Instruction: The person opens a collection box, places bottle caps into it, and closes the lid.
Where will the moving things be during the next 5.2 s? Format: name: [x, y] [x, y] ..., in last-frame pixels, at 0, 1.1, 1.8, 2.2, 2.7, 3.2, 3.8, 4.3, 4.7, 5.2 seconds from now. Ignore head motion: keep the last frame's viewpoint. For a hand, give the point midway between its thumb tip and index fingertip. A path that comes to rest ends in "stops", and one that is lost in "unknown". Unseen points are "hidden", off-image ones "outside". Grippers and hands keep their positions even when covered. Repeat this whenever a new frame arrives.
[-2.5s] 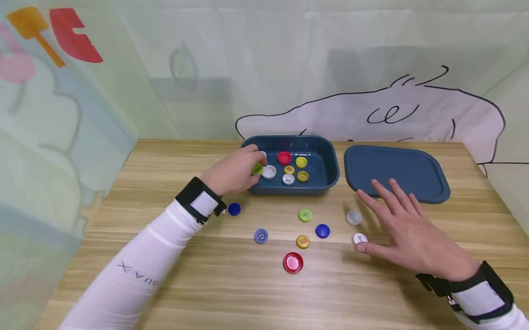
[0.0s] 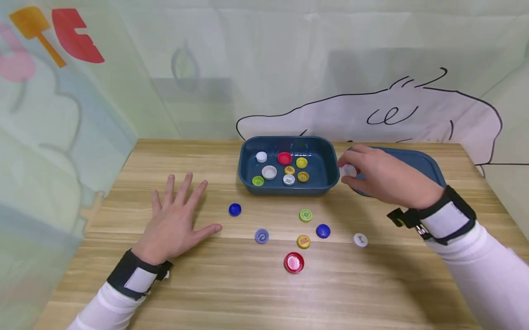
translucent white bottle cap: [349, 171] [312, 158] stops
white bottle cap with dark print: [360, 240] [360, 240] [360, 240] [359, 240] [361, 213] [333, 164] [315, 169] stops
right hand: [345, 178] [330, 159] [356, 221] [356, 244] [360, 220] [332, 170] [319, 163] [333, 168] [351, 188] [358, 213]

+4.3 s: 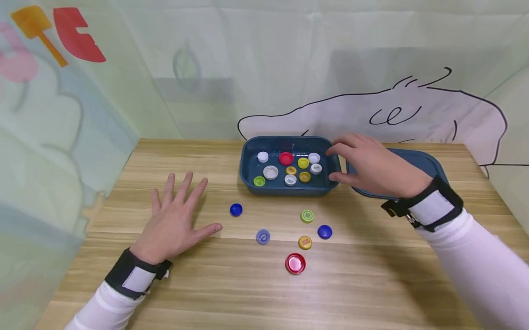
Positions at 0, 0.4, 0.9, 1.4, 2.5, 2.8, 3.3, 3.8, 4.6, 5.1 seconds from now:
dark blue bottle cap: [236, 210] [236, 210] [236, 210] [236, 209] [248, 153] [257, 156] [258, 166] stops
left hand: [219, 202] [226, 198] [239, 203] [247, 207] [260, 157] [267, 157] [265, 155] [246, 170] [230, 203] unknown
right hand: [335, 168] [353, 188] [361, 214] unknown

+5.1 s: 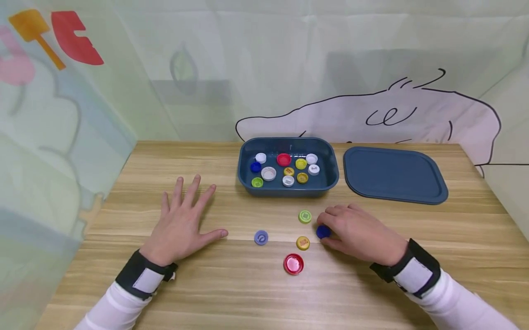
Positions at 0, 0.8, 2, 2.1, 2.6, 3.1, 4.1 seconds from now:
dark blue bottle cap: [323, 232] [319, 172] [318, 184] stops
light green printed bottle cap: [305, 216] [305, 216] [305, 216] [305, 216] [303, 217] [301, 217] [276, 186]
right hand: [324, 235] [322, 177] [320, 196] [315, 205] [304, 220] [304, 220] [281, 180]

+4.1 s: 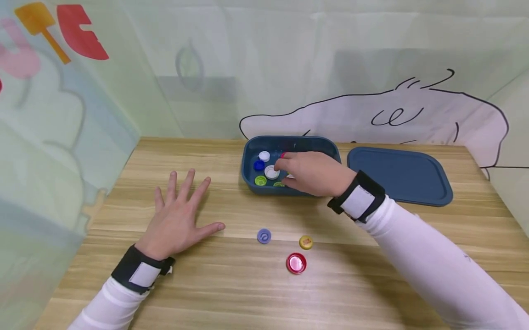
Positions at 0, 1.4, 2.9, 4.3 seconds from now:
large red bottle cap: [296, 263] [296, 266] [275, 160] [275, 160]
right hand: [285, 179] [298, 265] [284, 156] [311, 250]

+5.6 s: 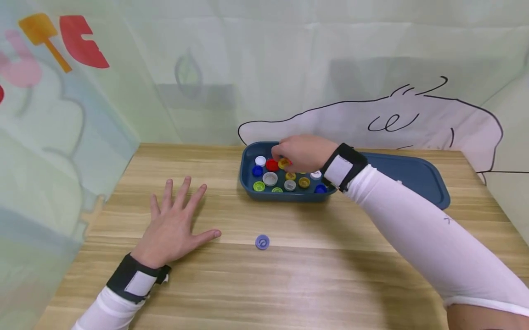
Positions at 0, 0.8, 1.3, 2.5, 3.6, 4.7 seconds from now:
pale blue bottle cap: [262, 242] [262, 242] [261, 243] [295, 174] [317, 181] [317, 181]
right hand: [287, 169] [273, 203] [262, 244] [294, 182] [333, 163] [442, 175]

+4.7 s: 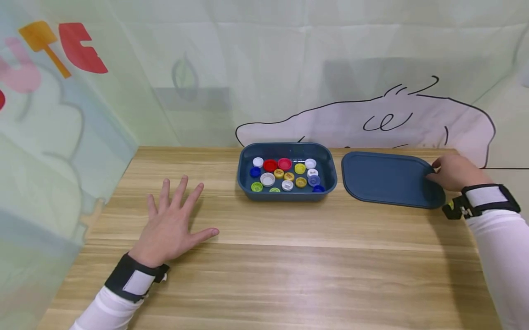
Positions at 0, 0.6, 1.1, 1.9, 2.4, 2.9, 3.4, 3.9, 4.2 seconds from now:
blue plastic box lid: [393, 180] [391, 204] [366, 231] [305, 245] [301, 255] [296, 248] [293, 244] [286, 218] [287, 192]
right hand: [437, 173] [436, 191] [406, 209] [351, 224] [355, 233] [348, 236] [345, 229] [344, 205] [347, 183]

